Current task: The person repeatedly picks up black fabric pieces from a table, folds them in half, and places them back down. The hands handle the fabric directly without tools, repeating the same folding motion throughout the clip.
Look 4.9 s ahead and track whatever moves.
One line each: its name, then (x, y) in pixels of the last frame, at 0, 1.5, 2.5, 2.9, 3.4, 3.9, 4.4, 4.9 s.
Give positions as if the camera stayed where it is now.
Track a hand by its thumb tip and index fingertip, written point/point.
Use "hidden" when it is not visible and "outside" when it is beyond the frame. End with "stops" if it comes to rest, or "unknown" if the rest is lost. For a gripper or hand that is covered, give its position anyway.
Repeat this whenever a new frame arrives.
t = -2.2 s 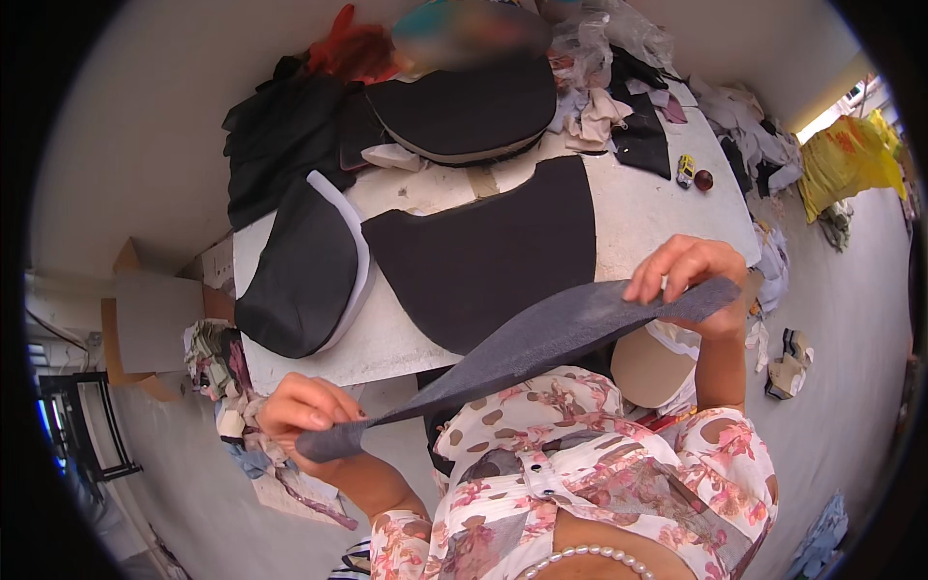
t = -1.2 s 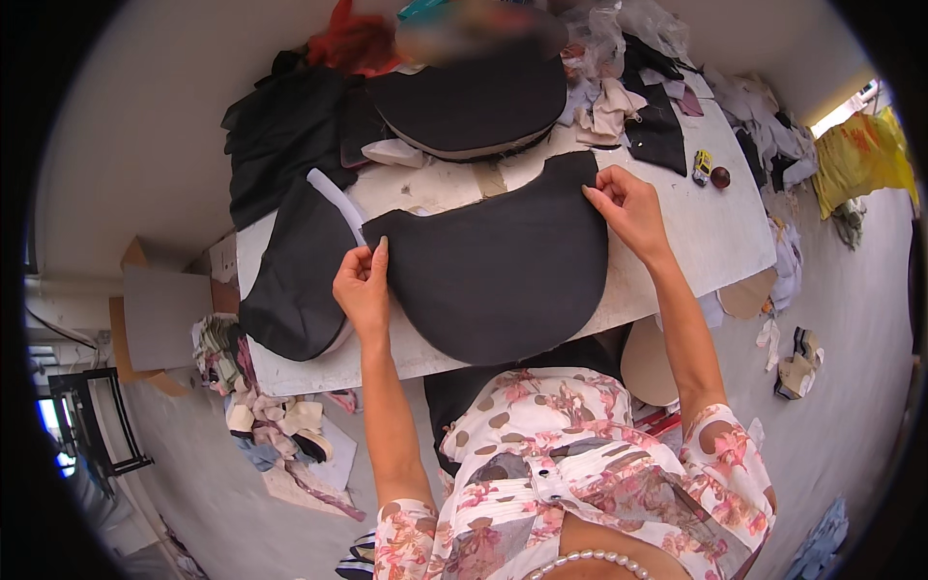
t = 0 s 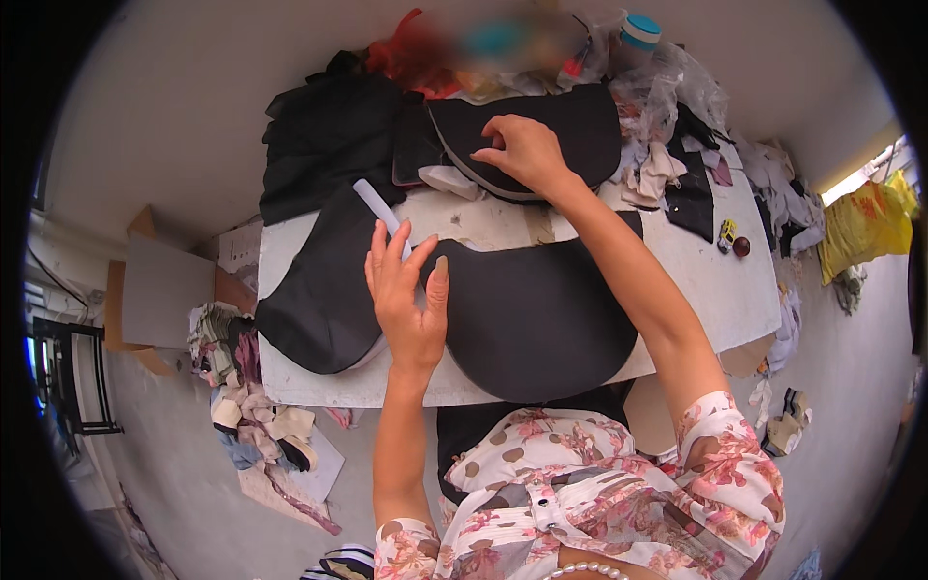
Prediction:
black fabric piece: (539, 136) (585, 166) (599, 333) (573, 347) (541, 317) (531, 319) stops
left hand: (448, 266)/(436, 241) (440, 198)/(448, 167) (329, 297)/(334, 280) (367, 289)/(372, 280) (418, 248)/(412, 256) (436, 261)/(410, 239) (506, 310)/(482, 257) (278, 372)/(282, 357)
right hand: (483, 149)/(493, 142) (662, 105)/(657, 100) (740, 232)/(722, 214) (705, 250)/(687, 238) (631, 227)/(644, 241) (613, 247)/(637, 208) (578, 289)/(582, 235) (324, 328)/(323, 310)

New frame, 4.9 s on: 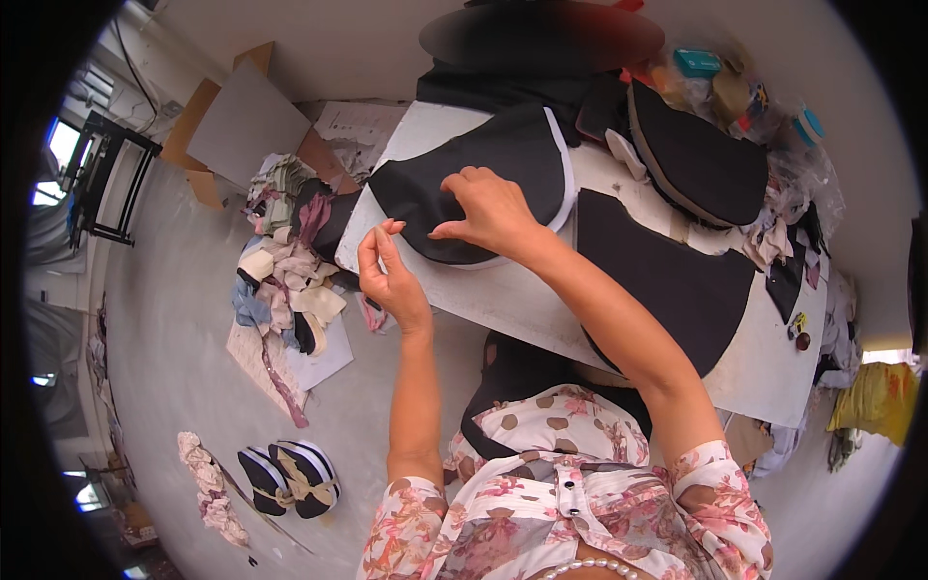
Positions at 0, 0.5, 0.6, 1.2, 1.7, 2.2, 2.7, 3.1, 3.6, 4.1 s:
sheer black interfacing piece: (471, 181) (463, 195) (473, 188) (657, 184) (592, 301) (655, 329) (667, 310) (658, 303) (676, 311) (676, 311)
left hand: (384, 233)/(393, 222) (412, 207)/(388, 186) (417, 210)/(391, 187) (535, 207)/(578, 188) (564, 263)/(576, 241) (532, 222)/(524, 205) (585, 215)/(577, 218) (579, 208)/(562, 212) (620, 278)/(629, 228) (621, 263)/(620, 209)
right hand: (450, 216)/(459, 199) (471, 179)/(472, 181) (513, 139)/(510, 144) (659, 240)/(661, 226) (608, 288)/(581, 235) (754, 332)/(766, 313) (743, 298)/(751, 281) (727, 289)/(744, 270) (686, 308)/(714, 258) (691, 200)/(703, 193)

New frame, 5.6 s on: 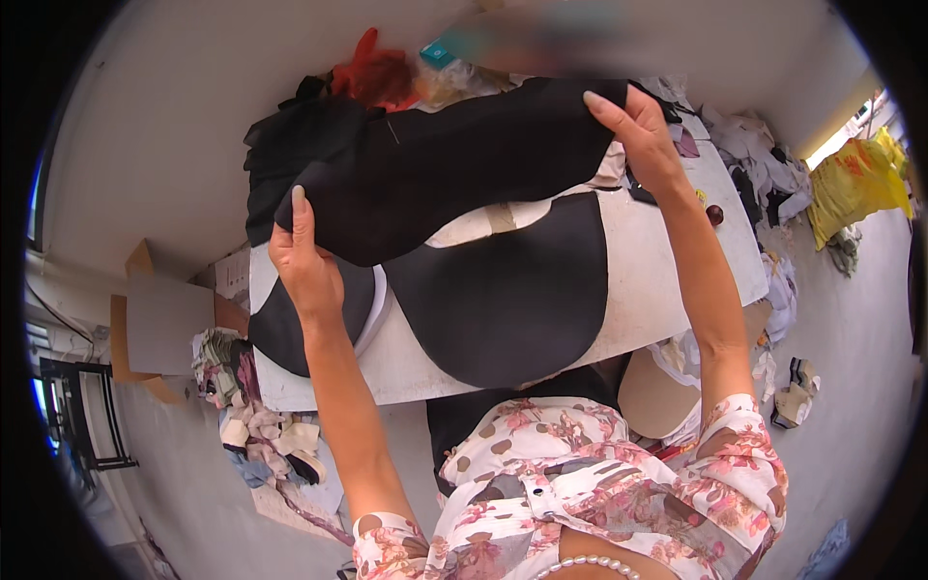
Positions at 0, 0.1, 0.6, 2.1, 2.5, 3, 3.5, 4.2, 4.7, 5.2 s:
black fabric piece: (457, 162) (464, 225) (498, 312) (462, 314) (462, 314) (462, 314) (462, 314) (462, 314) (462, 314) hidden
sheer black interfacing piece: (290, 326) (290, 326) (290, 326) (290, 326) (298, 308) (297, 326) (408, 174) (434, 370) (502, 377) (502, 308)
left hand: (299, 205)/(310, 183) (287, 244)/(298, 217) (352, 308)/(363, 288) (460, 304)/(434, 265) (272, 380)/(279, 371) (295, 340)/(272, 333) (282, 337)/(264, 324) (343, 346)/(364, 325) (382, 391)/(366, 354) (402, 284)/(398, 294)
right hand: (583, 104)/(569, 98) (608, 123)/(588, 121) (622, 213)/(602, 211) (503, 251)/(495, 216) (305, 332)/(307, 326) (310, 274)/(315, 275) (490, 90)/(467, 97) (447, 345)/(399, 289) (626, 295)/(624, 285) (589, 228)/(594, 235)

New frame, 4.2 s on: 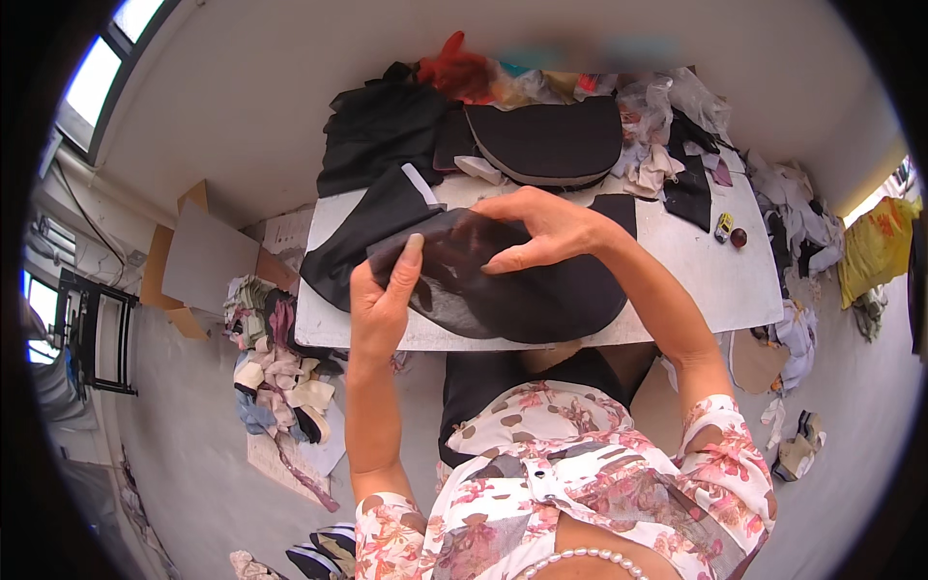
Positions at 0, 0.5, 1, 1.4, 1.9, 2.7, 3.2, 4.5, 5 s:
sheer black interfacing piece: (486, 275) (536, 315) (541, 281) (539, 280) (542, 278) (542, 278) (542, 278) hidden hidden
black fabric piece: (545, 139) (545, 139) (545, 139) (545, 139) (545, 139) (553, 131) (514, 161) (543, 266) (531, 267)
left hand: (413, 248)/(432, 241) (425, 315)/(418, 282) (457, 245)/(451, 254) (451, 252)/(443, 252) (512, 273)/(499, 233) (466, 158)/(486, 171) (464, 134)/(455, 129) (458, 230)/(454, 242) (462, 234)/(439, 217)
right hand: (496, 274)/(466, 223) (649, 271)/(649, 264) (626, 227)/(631, 235) (619, 226)/(633, 222) (580, 257)/(580, 214) (508, 148)/(506, 147) (563, 141)/(552, 124) (627, 207)/(628, 219) (619, 218)/(633, 195)

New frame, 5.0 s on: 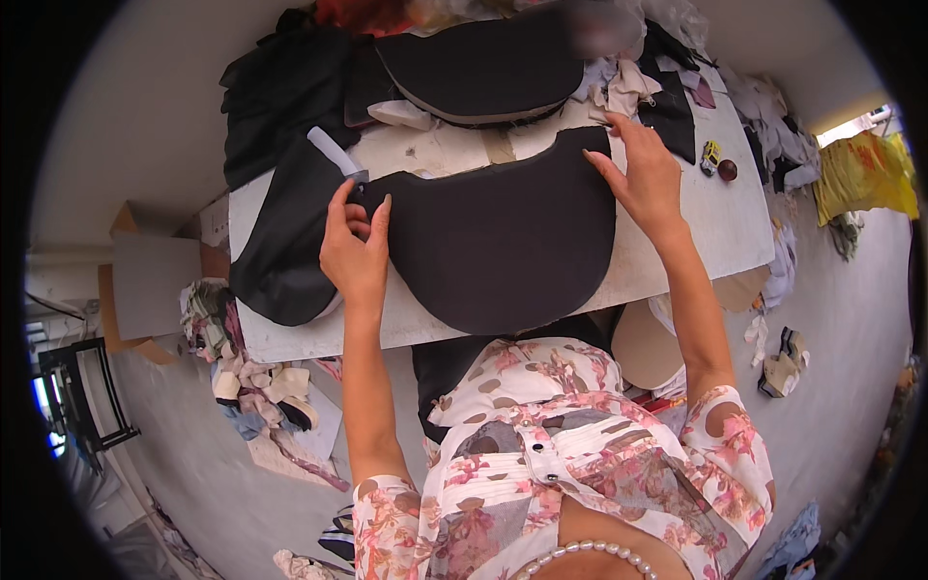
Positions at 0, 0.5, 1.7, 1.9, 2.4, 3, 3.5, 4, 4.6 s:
sheer black interfacing piece: (287, 239) (287, 239) (284, 227) (376, 68) (356, 179) (378, 301) (502, 326) (499, 242) (499, 252)
left hand: (393, 204)/(361, 188) (474, 239)/(449, 188) (283, 283)/(260, 275) (279, 288)/(257, 278) (311, 237)/(319, 183) (262, 326)/(266, 313) (346, 253)/(364, 248) (385, 194)/(379, 212) (455, 237)/(432, 189)
right hand: (589, 157)/(605, 126) (540, 209)/(533, 157) (306, 145)/(305, 153) outside/(421, 1) (406, 227)/(399, 216) (549, 228)/(541, 211) (633, 223)/(631, 215) (589, 160)/(603, 168) (540, 223)/(541, 159)

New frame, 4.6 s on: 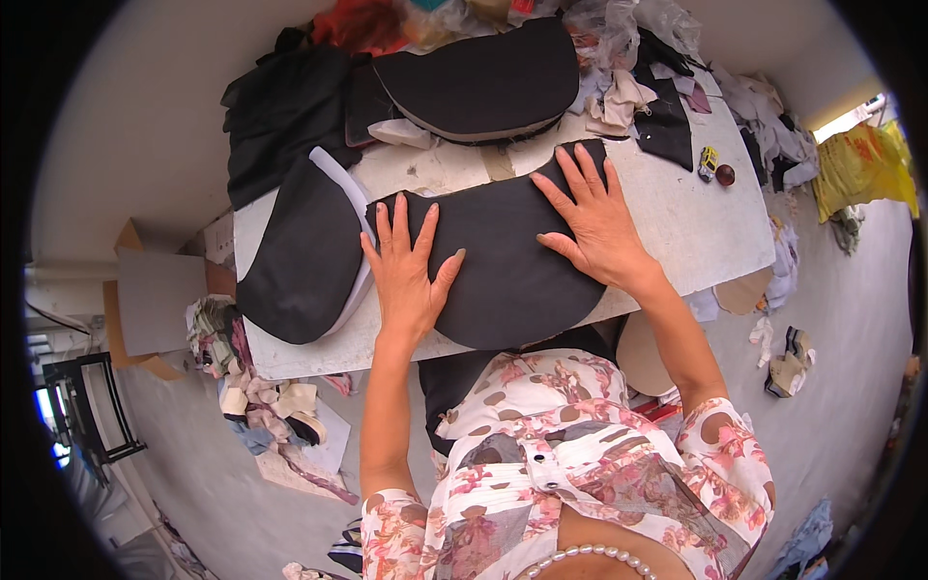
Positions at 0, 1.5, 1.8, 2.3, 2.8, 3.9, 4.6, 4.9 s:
black fabric piece: (481, 84) (464, 106) (446, 111) (464, 207) (503, 270) (500, 255) stops
left hand: (458, 254)/(434, 208) (380, 96)/(379, 97) (309, 121)/(309, 113) (274, 220)/(284, 192) (357, 247)/(369, 230) (390, 211)/(379, 238) (389, 210)/(383, 225) (388, 208)/(379, 233)
right hand: (541, 238)/(539, 175) (437, 93)/(404, 71) (552, 54)/(553, 41) (657, 94)/(628, 89) (641, 159)/(623, 161) (596, 140)/(605, 110) (580, 314)/(577, 306) (581, 327)/(581, 316)

